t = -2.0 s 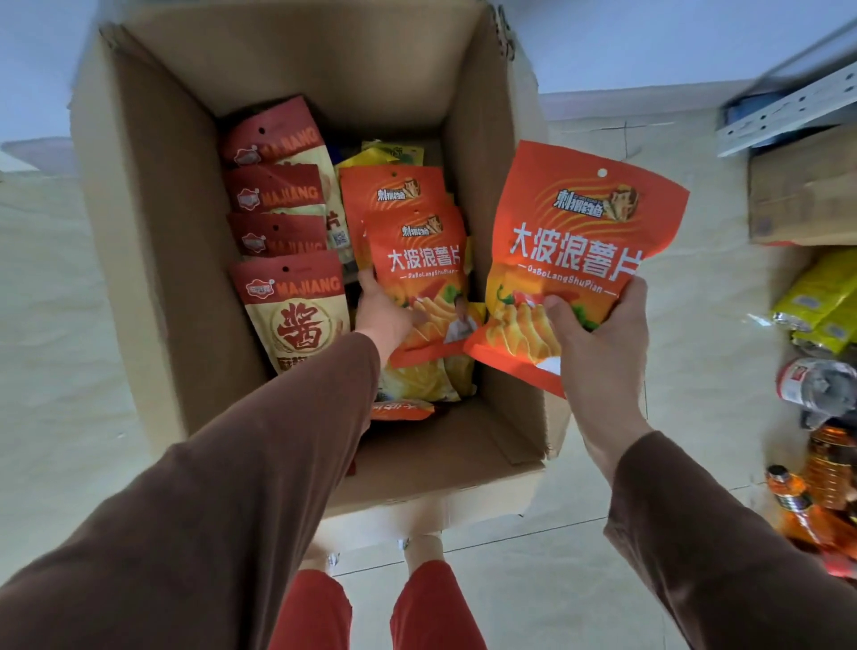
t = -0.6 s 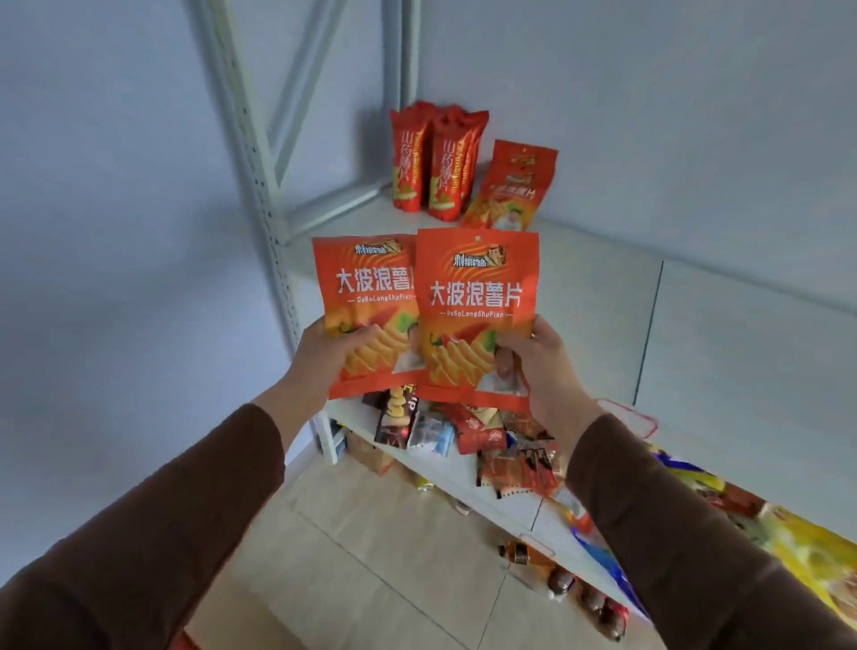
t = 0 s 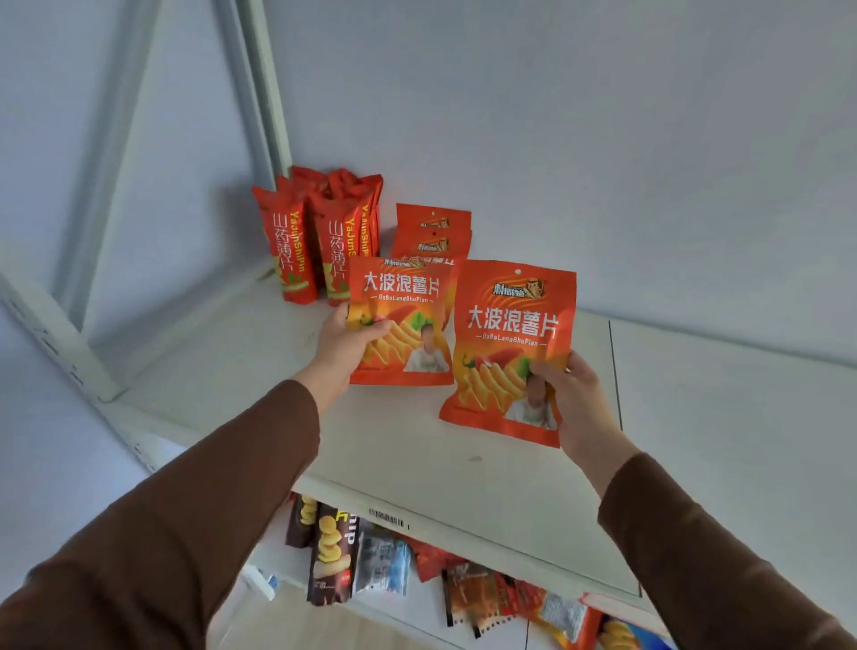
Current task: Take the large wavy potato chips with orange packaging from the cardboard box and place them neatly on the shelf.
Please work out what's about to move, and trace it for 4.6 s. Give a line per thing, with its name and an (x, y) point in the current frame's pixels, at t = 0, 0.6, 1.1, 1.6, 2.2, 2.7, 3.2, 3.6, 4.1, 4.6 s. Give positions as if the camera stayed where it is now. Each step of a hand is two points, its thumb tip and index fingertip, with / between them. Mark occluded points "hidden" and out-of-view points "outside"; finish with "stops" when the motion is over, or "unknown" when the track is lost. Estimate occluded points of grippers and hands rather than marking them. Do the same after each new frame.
orange wavy potato chip bag: (512, 351) (505, 330) (459, 323) (415, 330) (403, 326) (403, 322) (404, 308) stops
orange wavy potato chip bag: (402, 320) (421, 290) (405, 285) (424, 261) stops
left hand: (395, 323)/(379, 307) (407, 287)/(388, 265) (399, 288)/(388, 263) (359, 300)/(363, 286) (360, 311)/(361, 297) (349, 324)/(346, 305) (261, 474)/(259, 439) outside unknown
right hand: (533, 363)/(532, 362) (520, 335)/(520, 334) (474, 326)/(476, 325) (426, 329)/(436, 322) (419, 322)/(428, 316) (422, 321)/(444, 294) (328, 466)/(315, 431) outside outside outside

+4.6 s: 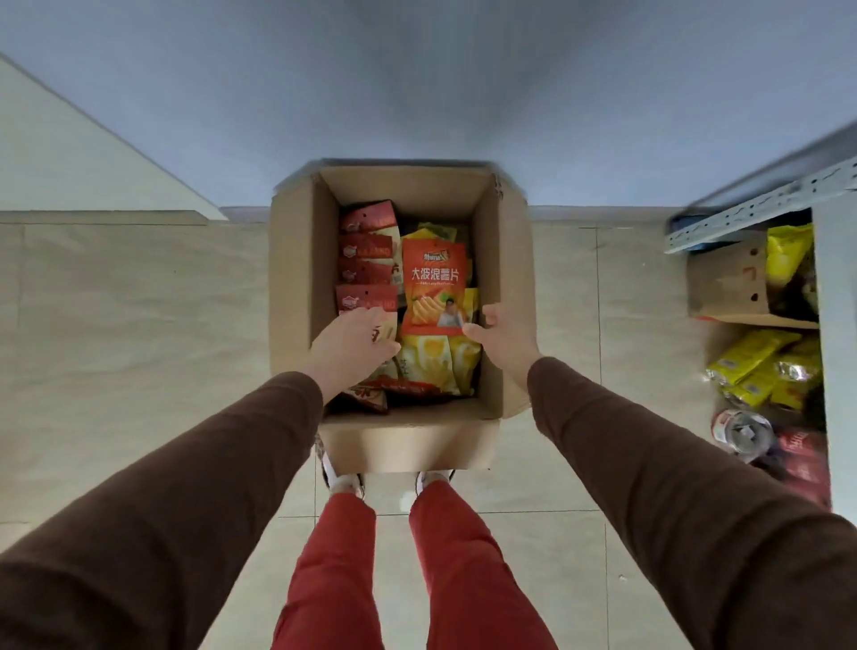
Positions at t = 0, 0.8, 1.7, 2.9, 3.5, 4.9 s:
orange wavy potato chip bag: (402, 387) (405, 334) (416, 320) outside hidden hidden
left hand: (398, 343)/(390, 318) (386, 306)/(386, 308) (402, 323)/(377, 317) unknown
right hand: (466, 324)/(483, 308) (440, 300)/(454, 301) (444, 291)/(449, 292) unknown

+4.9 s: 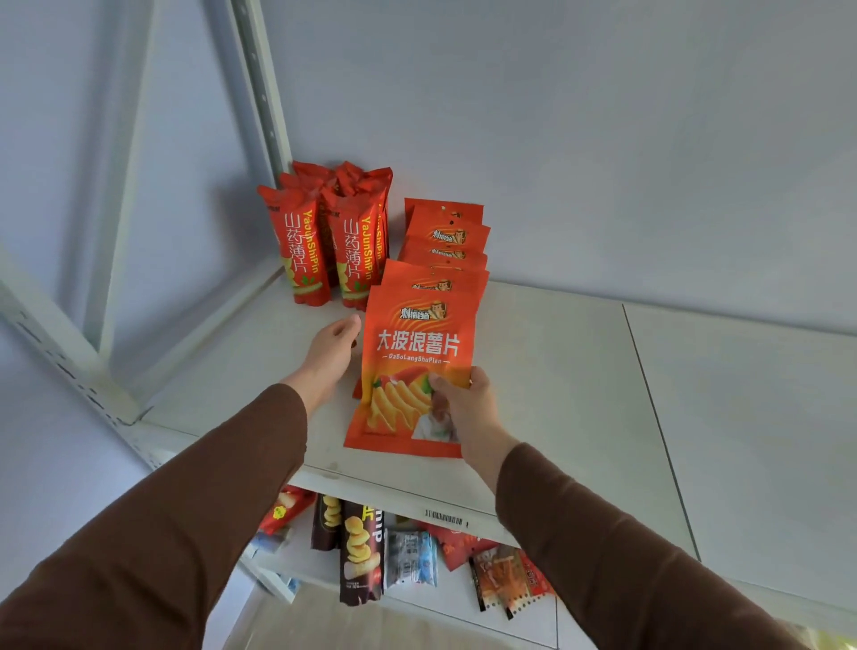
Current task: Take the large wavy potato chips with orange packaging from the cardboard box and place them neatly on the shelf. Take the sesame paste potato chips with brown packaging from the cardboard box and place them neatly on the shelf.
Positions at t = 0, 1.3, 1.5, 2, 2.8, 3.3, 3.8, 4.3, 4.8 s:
orange wavy potato chip bag: (415, 369) (399, 351) stops
left hand: (359, 316)/(370, 325) (252, 612)/(226, 567) outside unknown
right hand: (433, 370)/(446, 369) (334, 571)/(315, 533) outside outside outside outside outside outside outside

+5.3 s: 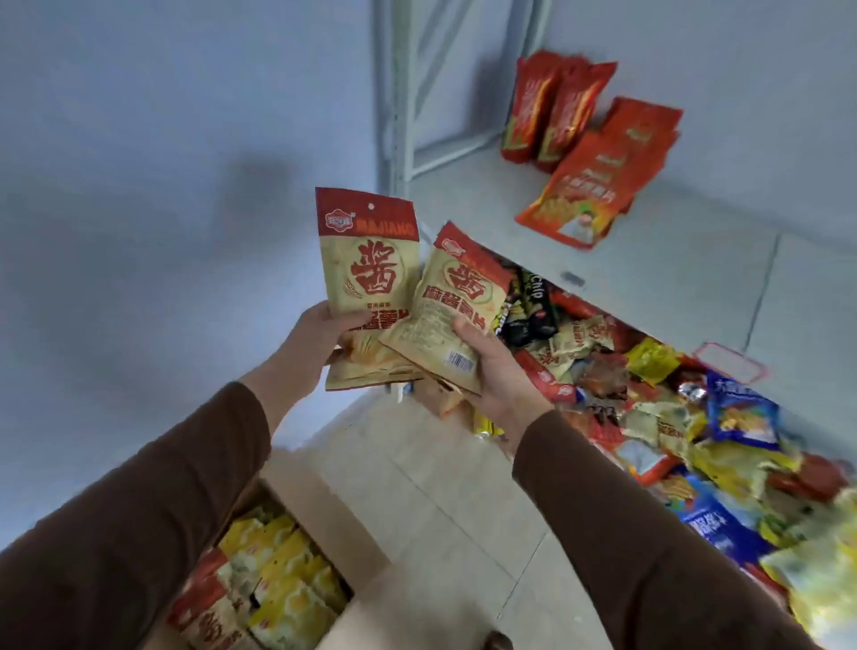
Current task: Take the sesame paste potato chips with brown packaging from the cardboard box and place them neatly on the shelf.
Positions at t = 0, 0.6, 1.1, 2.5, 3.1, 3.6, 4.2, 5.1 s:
brown sesame paste chip bag: (449, 306) (811, 249) (801, 218) (754, 187) (718, 174) (693, 177) stops
brown sesame paste chip bag: (371, 288) (724, 206) (729, 166) (705, 156) (733, 117) stops
left hand: (371, 317)/(371, 308) (713, 217)/(696, 213) (714, 181)/(706, 179) (690, 169)/(671, 157) (685, 141)/(687, 133) (665, 166)/(665, 155) (650, 170)/(653, 150) (348, 474)/(334, 446)
right hand: (445, 326)/(447, 323) (796, 262)/(768, 269) (783, 228)/(769, 239) (743, 206)/(735, 209) (705, 194)/(706, 196) (687, 188)/(702, 200) (699, 186)/(710, 173) (419, 437)/(402, 411)

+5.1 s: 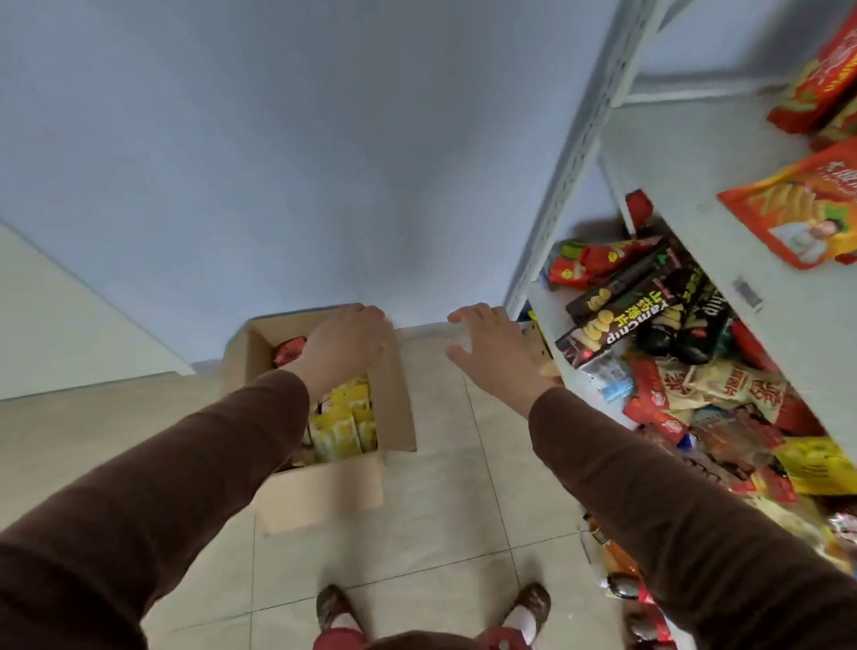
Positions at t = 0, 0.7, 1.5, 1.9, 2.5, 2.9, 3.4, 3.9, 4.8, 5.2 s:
brown sesame paste chip bag: hidden (261, 361) (285, 401) (318, 388) (332, 400) (326, 359) (402, 305) (853, 352) outside outside
brown sesame paste chip bag: hidden (293, 368) (293, 368) (289, 385) (298, 396) (270, 359) (341, 278) (698, 260) outside outside
left hand: (381, 340)/(385, 314) (264, 391)/(261, 382) (277, 418)/(275, 411) (283, 403)/(279, 396) (302, 401)/(287, 400) (277, 357)/(274, 356) (342, 290)/(343, 279) (695, 277)/(704, 258) outside outside
right hand: (452, 347)/(453, 320) (320, 392)/(331, 382) (290, 419)/(298, 422) (332, 401)/(333, 402) (331, 421)/(352, 406) (325, 373)/(330, 371) (390, 334)/(400, 323) (783, 380)/(786, 375) outside outside

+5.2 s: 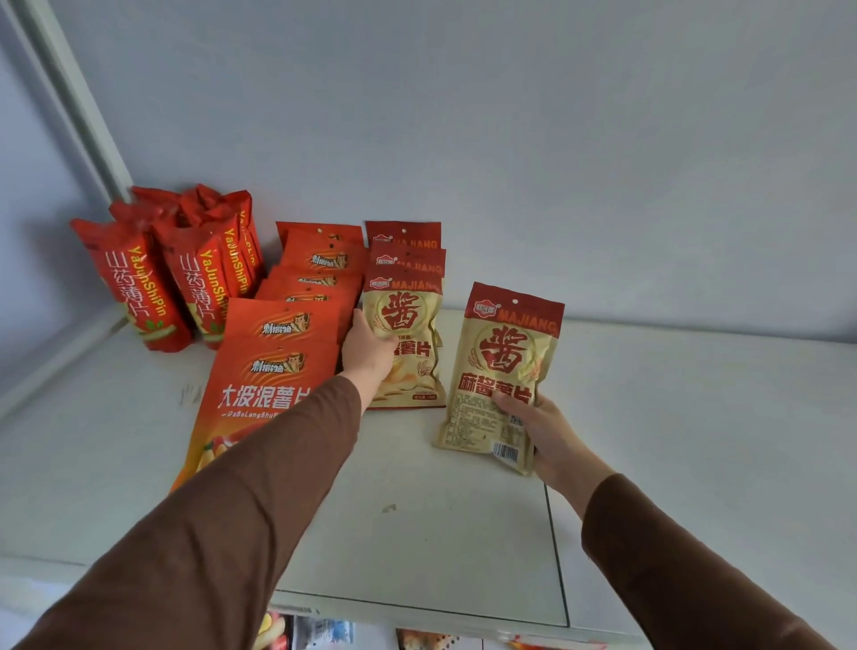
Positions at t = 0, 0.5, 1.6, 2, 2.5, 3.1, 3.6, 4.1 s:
brown sesame paste chip bag: (498, 377) (448, 360) (398, 366) (398, 366) (398, 366) hidden hidden hidden
brown sesame paste chip bag: (403, 335) (384, 327) (405, 288) (405, 288) hidden hidden hidden hidden
left hand: (395, 335)/(361, 311) (375, 315)/(357, 283) (342, 377)/(342, 345) (262, 485)/(254, 451) outside unknown
right hand: (492, 400)/(489, 393) (452, 389)/(450, 374) (421, 378)/(453, 370) (330, 500)/(330, 471) outside unknown

